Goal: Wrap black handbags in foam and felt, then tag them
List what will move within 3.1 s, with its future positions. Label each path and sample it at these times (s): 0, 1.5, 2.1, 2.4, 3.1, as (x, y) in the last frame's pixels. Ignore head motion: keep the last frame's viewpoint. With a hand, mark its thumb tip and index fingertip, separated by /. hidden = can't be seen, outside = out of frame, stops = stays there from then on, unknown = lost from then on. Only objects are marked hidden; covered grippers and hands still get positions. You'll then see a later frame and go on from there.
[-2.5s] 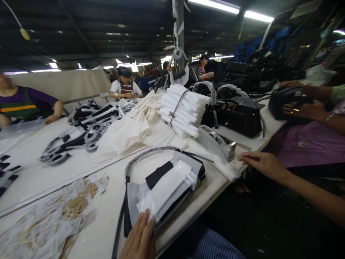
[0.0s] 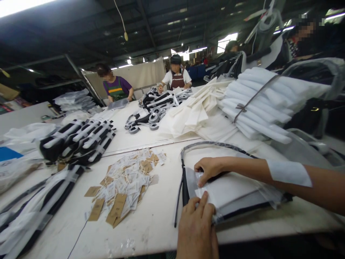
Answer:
black handbag wrapped in white foam: (233, 189) (233, 189) (233, 188) (237, 190) (226, 197)
left hand: (208, 231)/(215, 216) (210, 228)/(212, 196) (184, 189)/(179, 179) (193, 187)/(176, 172) (176, 154)/(174, 143)

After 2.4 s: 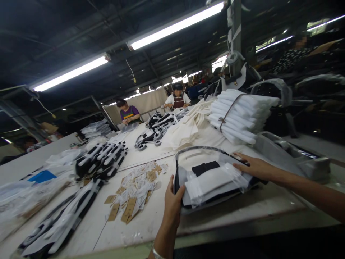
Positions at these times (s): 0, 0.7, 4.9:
black handbag wrapped in white foam: (213, 181) (191, 177) hidden
left hand: (182, 182)/(172, 175) (160, 153)/(163, 149) (181, 161)/(179, 160)

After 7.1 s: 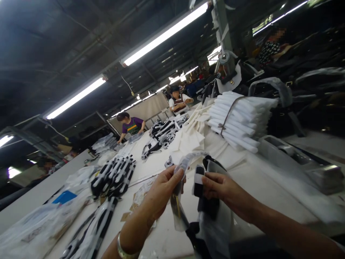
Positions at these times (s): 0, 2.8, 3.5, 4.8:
black handbag wrapped in white foam: (210, 212) (204, 192) (197, 208) (200, 211)
coiled black strap in wrapping: (198, 181) (185, 170) (186, 170) (181, 174)
white paper strip: hidden outside (214, 179) (197, 185)
left hand: (183, 167)/(186, 177) (181, 173)/(178, 170) (180, 172)/(184, 174) (180, 176)/(182, 180)
right hand: (201, 176)/(198, 186) outside (231, 187)/(224, 182) (204, 190)/(208, 198)

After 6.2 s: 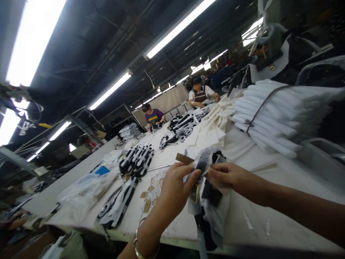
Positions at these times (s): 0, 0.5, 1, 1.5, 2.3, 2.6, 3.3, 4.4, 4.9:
black handbag wrapped in white foam: (211, 209) (214, 209) (214, 208) (216, 209) (213, 209) (216, 210) (215, 208) (215, 196) (215, 195)
coiled black strap in wrapping: (202, 167) (208, 164) (207, 166) (212, 162) (205, 168) (204, 169) (202, 173) (193, 170) (193, 168)
white paper strip: (193, 163) (201, 166) (207, 171) (205, 167) (201, 171) (207, 174) (203, 171) (195, 170) (194, 169)
left hand: (201, 171)/(204, 175) (204, 171)/(184, 149) (202, 170)/(200, 169) (207, 173)/(205, 168) (196, 170)/(197, 173) (200, 182)/(201, 167) (206, 176)/(202, 167) (198, 171)/(188, 162) (195, 168)/(187, 161)
right hand: (208, 172)/(204, 181) (205, 168)/(199, 172) (215, 174)/(206, 174) (210, 167)/(208, 174) (204, 171)/(204, 177) (204, 174)/(205, 179) (207, 174)/(202, 172) outside outside

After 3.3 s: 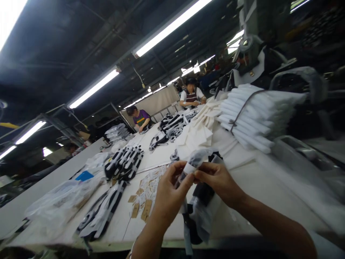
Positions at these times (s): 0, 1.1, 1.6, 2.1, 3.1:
black handbag wrapped in white foam: (202, 205) (202, 193) (203, 192) (202, 197) (199, 202)
coiled black strap in wrapping: (190, 171) (181, 169) (181, 167) (184, 168) (187, 170)
white paper strip: (189, 169) (182, 169) stops
left hand: (192, 174)/(189, 165) (185, 170)/(175, 161) (182, 167)/(174, 160) (185, 168)/(178, 160) (187, 171)/(183, 164)
right hand: (193, 172)/(189, 171) outside/(338, 168) outside (265, 185)/(260, 187) (187, 169)/(198, 179)

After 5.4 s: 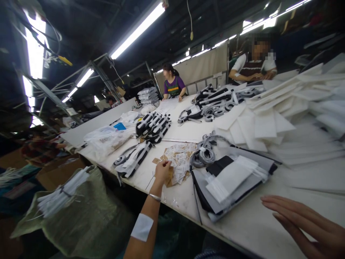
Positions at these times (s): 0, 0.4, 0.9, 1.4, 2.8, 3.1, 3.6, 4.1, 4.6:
brown and white hang tag with string: (169, 170) (174, 159) (217, 180) (238, 184) (239, 197) (239, 195) (235, 192) (222, 179) (214, 174)
left hand: (172, 159)/(171, 163) (171, 140)/(172, 136) (217, 160)/(224, 158) (224, 169)/(222, 175) (238, 165)/(232, 178) (236, 160)/(230, 173) (247, 168)/(244, 166) (193, 162)/(191, 164) (195, 166)/(196, 166)

